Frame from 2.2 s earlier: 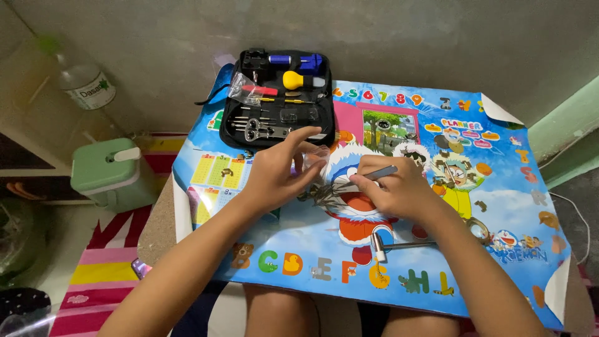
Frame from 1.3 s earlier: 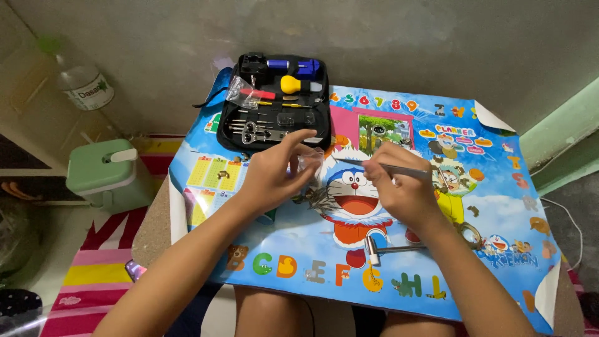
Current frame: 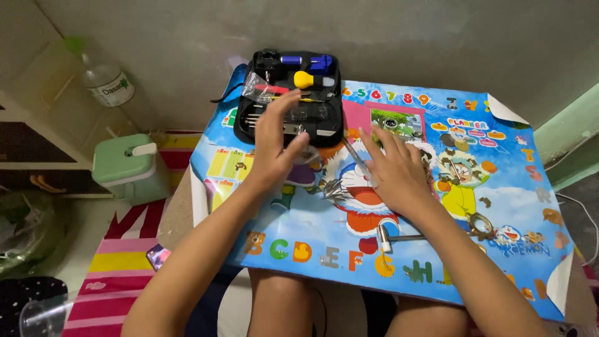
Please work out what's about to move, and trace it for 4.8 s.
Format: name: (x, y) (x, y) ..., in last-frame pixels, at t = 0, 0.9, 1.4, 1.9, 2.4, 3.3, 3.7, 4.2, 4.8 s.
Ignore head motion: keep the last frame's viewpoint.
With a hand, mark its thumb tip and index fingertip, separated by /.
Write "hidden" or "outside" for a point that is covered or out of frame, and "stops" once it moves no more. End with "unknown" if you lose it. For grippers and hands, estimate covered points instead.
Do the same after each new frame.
small clear plastic bag: (307, 157) (296, 175) (296, 175) (296, 175) (310, 162) (302, 157) (287, 165) (295, 158) (302, 147)
left hand: (306, 133)/(301, 95) (279, 119)/(273, 84) (311, 152)/(284, 123) (313, 184)/(298, 157) (291, 149)/(289, 155) (304, 155)/(288, 155) (277, 139)/(272, 145) (293, 147)/(281, 153) (307, 157)/(296, 154)
right hand: (370, 159)/(360, 131) (379, 134)/(391, 114) (393, 142)/(409, 130) (394, 142)/(408, 137) (396, 140)/(406, 139) (390, 144)/(404, 155) (381, 149)/(390, 152) (389, 164)/(374, 153) (369, 168)/(354, 168)

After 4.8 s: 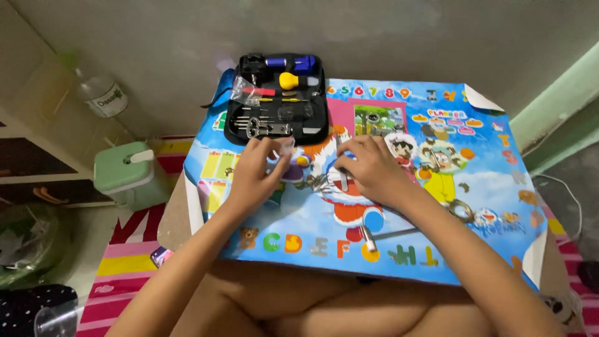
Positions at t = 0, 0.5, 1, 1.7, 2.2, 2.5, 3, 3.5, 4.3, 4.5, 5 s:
metal tweezers: (341, 164) (338, 167) (342, 167) (362, 157) (361, 167) (353, 164) (353, 172) (346, 177) (381, 163) (377, 166) (359, 167)
small clear plastic bag: (282, 150) (298, 127) (295, 130) (294, 146) (296, 144) (297, 144) (296, 145) (295, 147) (306, 150) (307, 151) (301, 147)
left hand: (292, 157)/(281, 155) (298, 136)/(294, 139) (300, 146)/(290, 150) (309, 166)/(295, 145) (309, 165)/(300, 144) (308, 164)/(300, 144) (307, 165)/(300, 146) (307, 165)/(301, 146) (314, 173)/(310, 149) (316, 174)/(312, 149) (312, 169)/(307, 142)
right hand: (355, 165)/(340, 165) (333, 178)/(335, 177) (340, 179)/(336, 177) (359, 155)/(357, 148) (358, 164)/(356, 163) (351, 163)/(350, 164) (342, 183)/(341, 178) (337, 186)/(332, 182) (350, 161)/(346, 158) (343, 163)/(341, 159) (340, 174)/(338, 168)

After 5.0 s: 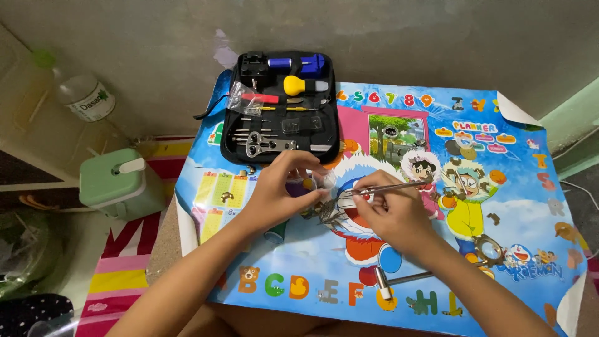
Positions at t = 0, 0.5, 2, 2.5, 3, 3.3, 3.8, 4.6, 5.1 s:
metal tweezers: (379, 189) (363, 194) (402, 168) (363, 181) (357, 180) (374, 172) (389, 164) (351, 186) (343, 184)
small clear plastic bag: (316, 182) (316, 181) (318, 179) (310, 173) (311, 172) (310, 172) (319, 178) (296, 154) (299, 157)
left hand: (325, 193)/(320, 163) (324, 191)/(318, 162) (326, 191)/(319, 162) (320, 181)/(310, 152) (322, 183)/(310, 153) (321, 181)/(311, 153) (327, 189)/(320, 159) (306, 160)/(288, 137) (309, 162)/(292, 139)
right hand: (357, 198)/(355, 192) (354, 199)/(343, 194) (366, 170)/(358, 165) (347, 194)/(340, 186) (345, 194)/(337, 187) (354, 185)/(350, 179) (357, 168)/(353, 165) (329, 194)/(325, 189) (324, 198)/(329, 193)

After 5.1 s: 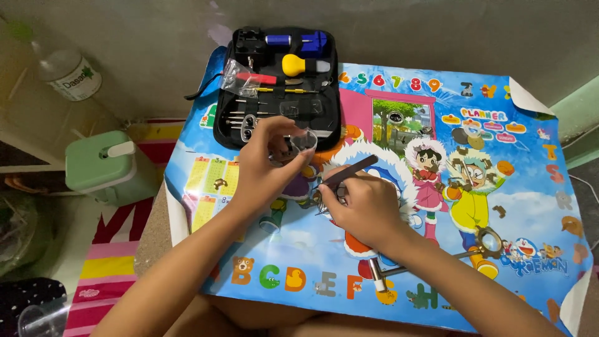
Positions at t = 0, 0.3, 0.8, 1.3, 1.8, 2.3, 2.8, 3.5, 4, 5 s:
metal tweezers: (345, 173) (339, 178) (328, 216) (346, 190) (339, 193) (343, 194) (413, 180) (353, 197) (339, 195) (367, 196)
small clear plastic bag: (299, 144) (300, 144) (303, 147) (300, 143) (303, 145) (302, 146) (312, 160) (307, 152) (307, 152) (313, 161)
left hand: (310, 150)/(293, 124) (312, 150)/(294, 125) (313, 153)/(300, 129) (309, 150)/(297, 127) (312, 152)/(298, 128) (312, 152)/(299, 127) (323, 168)/(313, 140) (316, 158)/(307, 136) (316, 157)/(305, 134) (319, 166)/(313, 146)
right hand: (325, 187)/(330, 183) (319, 189)/(326, 187) (314, 194)/(316, 195) (315, 189)/(319, 195) (309, 190)/(319, 200) (312, 189)/(321, 199) (362, 161)/(366, 183) (320, 194)/(333, 207) (314, 190)/(324, 204) (338, 193)/(356, 208)

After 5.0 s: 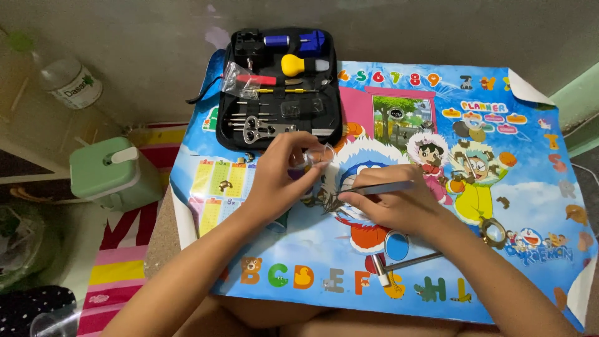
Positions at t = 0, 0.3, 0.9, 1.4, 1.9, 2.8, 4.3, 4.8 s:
metal tweezers: (372, 190) (368, 193) (374, 197) (370, 194) (397, 176) (396, 159) (405, 164) (376, 182)
small clear plastic bag: (315, 157) (317, 157) (316, 155) (315, 155) (316, 156) (324, 161) (326, 165) (317, 157)
left hand: (322, 162)/(315, 142) (325, 163)/(316, 142) (321, 161)/(316, 140) (322, 161)/(316, 142) (323, 164)/(318, 144) (327, 168)/(324, 147) (331, 174)/(330, 136) (321, 165)/(318, 128)
right hand: (342, 188)/(360, 203) (346, 191)/(362, 205) (350, 202)/(365, 207) (349, 198)/(363, 207) (363, 188)/(369, 202) (359, 155)/(357, 177) (364, 160)/(365, 182) (350, 179)/(365, 198)

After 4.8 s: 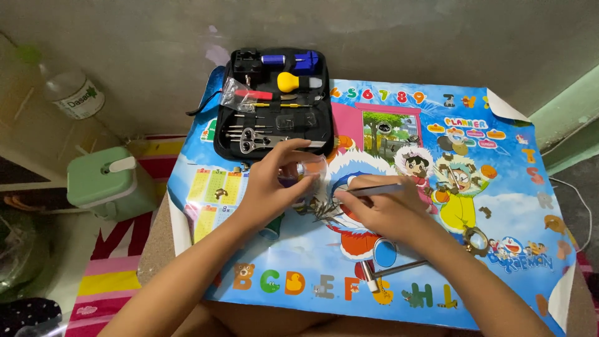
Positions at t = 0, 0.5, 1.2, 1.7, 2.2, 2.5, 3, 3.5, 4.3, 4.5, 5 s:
metal tweezers: (365, 192) (352, 195) (352, 197) (362, 189) (391, 180) (384, 179) (391, 179) (365, 191) (396, 177) (394, 176) (369, 200)
small clear plastic bag: (310, 168) (307, 166) (309, 167) (310, 169) (316, 173) (315, 175) (315, 175) (315, 174) (321, 177) stops
left hand: (313, 176)/(311, 141) (313, 173)/(308, 143) (314, 175)/(308, 145) (315, 176)/(311, 146) (318, 183)/(317, 151) stops
right hand: (340, 189)/(355, 207) (333, 191)/(348, 207) (335, 193)/(347, 206) (343, 183)/(354, 205) (353, 168)/(349, 181) (350, 169)/(340, 183) (357, 173)/(364, 193) (343, 188)/(366, 208) (359, 169)/(351, 187) (360, 168)/(358, 189) (348, 202)/(372, 217)

